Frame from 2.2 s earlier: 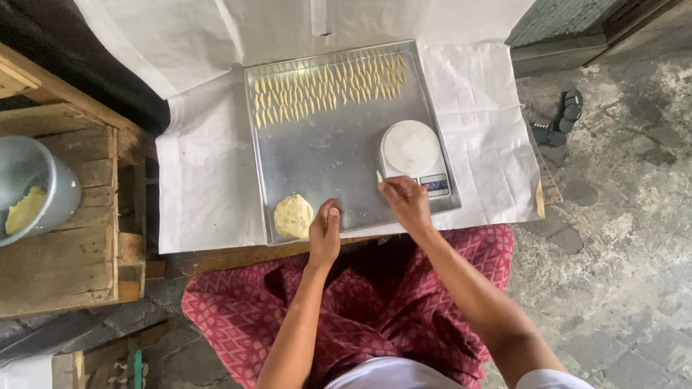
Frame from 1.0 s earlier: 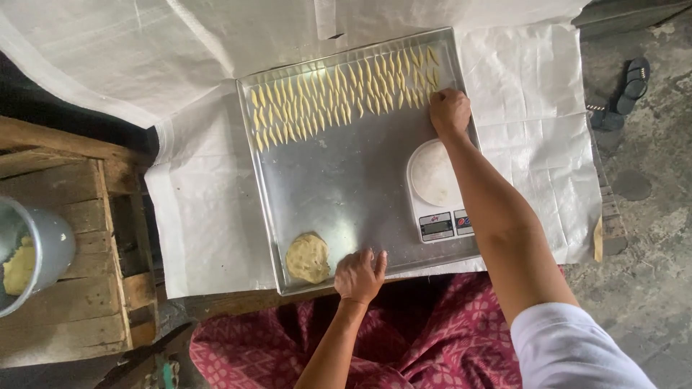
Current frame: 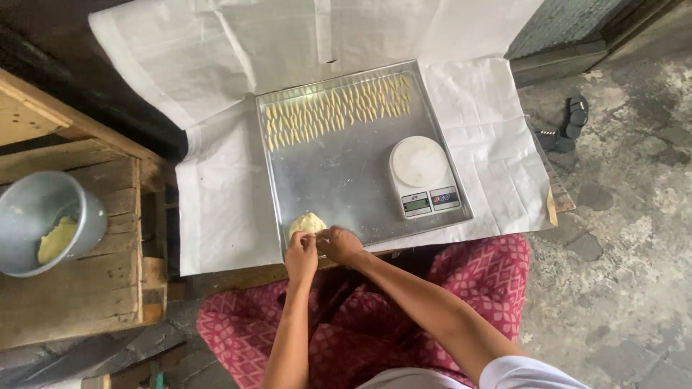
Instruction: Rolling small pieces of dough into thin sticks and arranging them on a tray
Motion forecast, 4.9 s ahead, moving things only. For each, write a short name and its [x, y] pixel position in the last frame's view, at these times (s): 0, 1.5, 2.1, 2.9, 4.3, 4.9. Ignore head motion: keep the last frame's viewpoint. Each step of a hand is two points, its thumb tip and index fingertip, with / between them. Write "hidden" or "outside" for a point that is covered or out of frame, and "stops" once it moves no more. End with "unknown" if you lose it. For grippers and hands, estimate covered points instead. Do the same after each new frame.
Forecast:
left hand: [312, 235]/[310, 237] [313, 232]/[309, 238] [313, 233]/[309, 238] [314, 232]/[309, 239] [315, 232]/[310, 237] [327, 228]/[326, 226]
right hand: [317, 240]/[319, 237] [320, 246]/[324, 241] [320, 246]/[324, 242] [329, 230]/[331, 224] [335, 217]/[333, 218] [329, 229]/[327, 227]

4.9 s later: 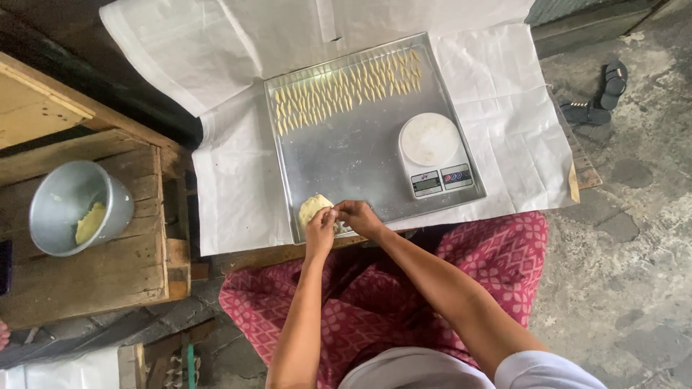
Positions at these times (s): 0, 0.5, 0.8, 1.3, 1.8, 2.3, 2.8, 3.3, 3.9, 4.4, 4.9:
small yellow dough piece: [334, 211] [338, 211] [337, 209] [378, 189] [428, 149] [434, 146] [439, 137] [433, 144] stops
left hand: [333, 213]/[332, 210] [336, 215]/[338, 215] [333, 210]/[336, 214] [325, 219]/[322, 222] [328, 217]/[324, 220] [328, 216]/[323, 219] [328, 216]/[324, 220] [327, 215]/[323, 219] [326, 217]/[322, 220] [323, 218]/[320, 221] [317, 223]/[313, 233]
right hand: [334, 214]/[333, 211] [340, 211]/[335, 207] [339, 211]/[335, 208] [378, 180]/[373, 188] [430, 147]/[432, 144] [437, 142]/[438, 133] [442, 137]/[439, 130] [446, 125]/[454, 120] [479, 151]/[480, 151] [467, 154]/[470, 150] [430, 148]/[430, 143]

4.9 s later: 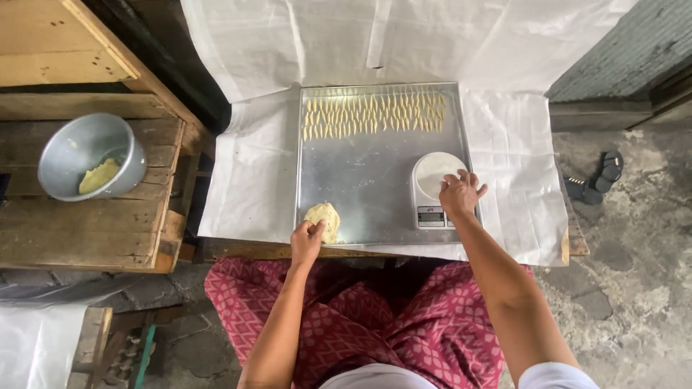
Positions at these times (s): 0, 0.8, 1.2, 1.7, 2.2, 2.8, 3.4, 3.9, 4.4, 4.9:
small yellow dough piece: [444, 180] [389, 223] [362, 232] [355, 244] [366, 243] [370, 239] [361, 244] [347, 250] [344, 258] [353, 237]
left hand: [325, 226]/[317, 236] [356, 213]/[360, 208] [357, 227]/[353, 210] [351, 225]/[358, 206] [356, 222]/[359, 200] [356, 225]/[358, 206] [343, 224]/[351, 191] [316, 218]/[332, 192] [302, 221]/[320, 190] [329, 214]/[339, 195]
right hand: [443, 183]/[445, 179] [385, 217]/[385, 214] [367, 231]/[364, 222] [364, 221]/[369, 207] [369, 227]/[371, 204] [379, 202]/[387, 179] [344, 241]/[352, 213] [342, 266]/[354, 228] [339, 265]/[354, 218] [339, 267]/[351, 222]

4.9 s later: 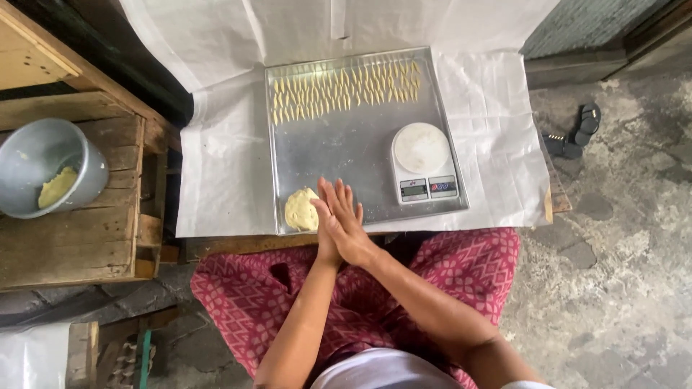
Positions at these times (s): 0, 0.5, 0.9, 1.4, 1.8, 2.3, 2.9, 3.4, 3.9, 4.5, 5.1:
small yellow dough piece: [335, 226] [329, 236] [335, 218] [336, 241] [337, 236] [332, 230] [343, 222] [411, 159] [421, 97] [416, 100] [430, 97]
left hand: [309, 205]/[318, 184] [302, 200]/[313, 178] [285, 202]/[323, 163] [301, 220]/[318, 174] [300, 230]/[316, 180] [298, 217]/[323, 182] [303, 207]/[331, 178] [355, 208]/[354, 212] [364, 210]/[355, 220] [366, 204]/[356, 217] [363, 221]/[358, 230]
right hand: [323, 257]/[331, 210] [333, 237]/[334, 197] [377, 196]/[364, 158] [327, 240]/[338, 197] [313, 247]/[325, 192] [342, 218]/[345, 184] [345, 227]/[341, 221] [406, 162]/[403, 159] [426, 109]/[425, 110] [422, 108]/[423, 113] [343, 203]/[338, 200]

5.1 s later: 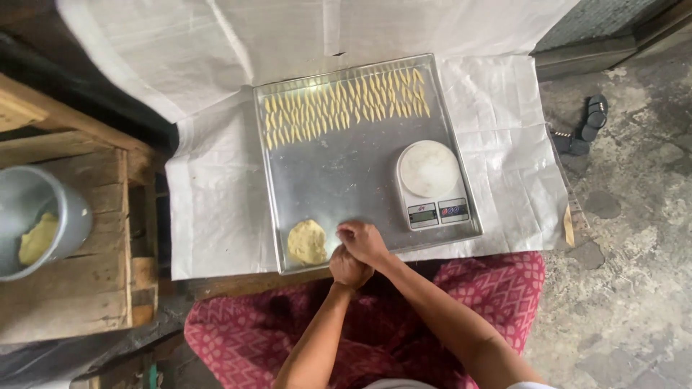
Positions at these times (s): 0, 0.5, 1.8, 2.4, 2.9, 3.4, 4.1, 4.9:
small yellow dough piece: hidden hidden hidden [327, 242] [326, 247] [325, 245] [329, 237] [395, 204]
left hand: [365, 250]/[360, 260] [318, 248]/[317, 248] [322, 254]/[321, 238] [329, 249]/[322, 245] [325, 248]/[319, 242] [321, 251]/[320, 247] [304, 247]/[305, 236] [306, 246]/[302, 239]
right hand: [342, 230]/[336, 226] [326, 250]/[327, 244] [324, 248]/[323, 241] [329, 239]/[324, 233] [329, 245]/[322, 240] [326, 244]/[320, 241] [325, 232]/[327, 235] [395, 195]/[390, 185]

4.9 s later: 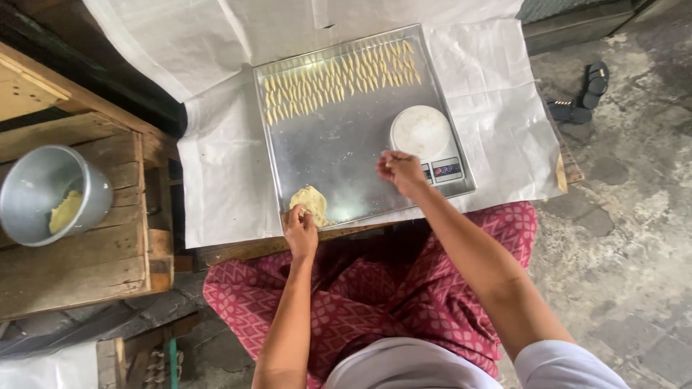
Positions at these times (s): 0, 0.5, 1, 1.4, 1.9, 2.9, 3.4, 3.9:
small yellow dough piece: [386, 164] [422, 137] [414, 137] [414, 137] [406, 135] [336, 223] [331, 237] [345, 231]
left hand: [308, 212]/[304, 206] [308, 212]/[304, 205] [308, 209]/[304, 204] [321, 199]/[321, 196] [349, 212]/[346, 204] [338, 214]/[337, 205] [338, 219]/[331, 196] [326, 221]/[332, 190]
right hand: [389, 162]/[384, 154] [424, 134]/[426, 130] [442, 128]/[444, 118] [459, 140]/[458, 133] [406, 137]/[408, 133] [344, 215]/[348, 194] [340, 224]/[342, 201] [342, 211]/[344, 185]

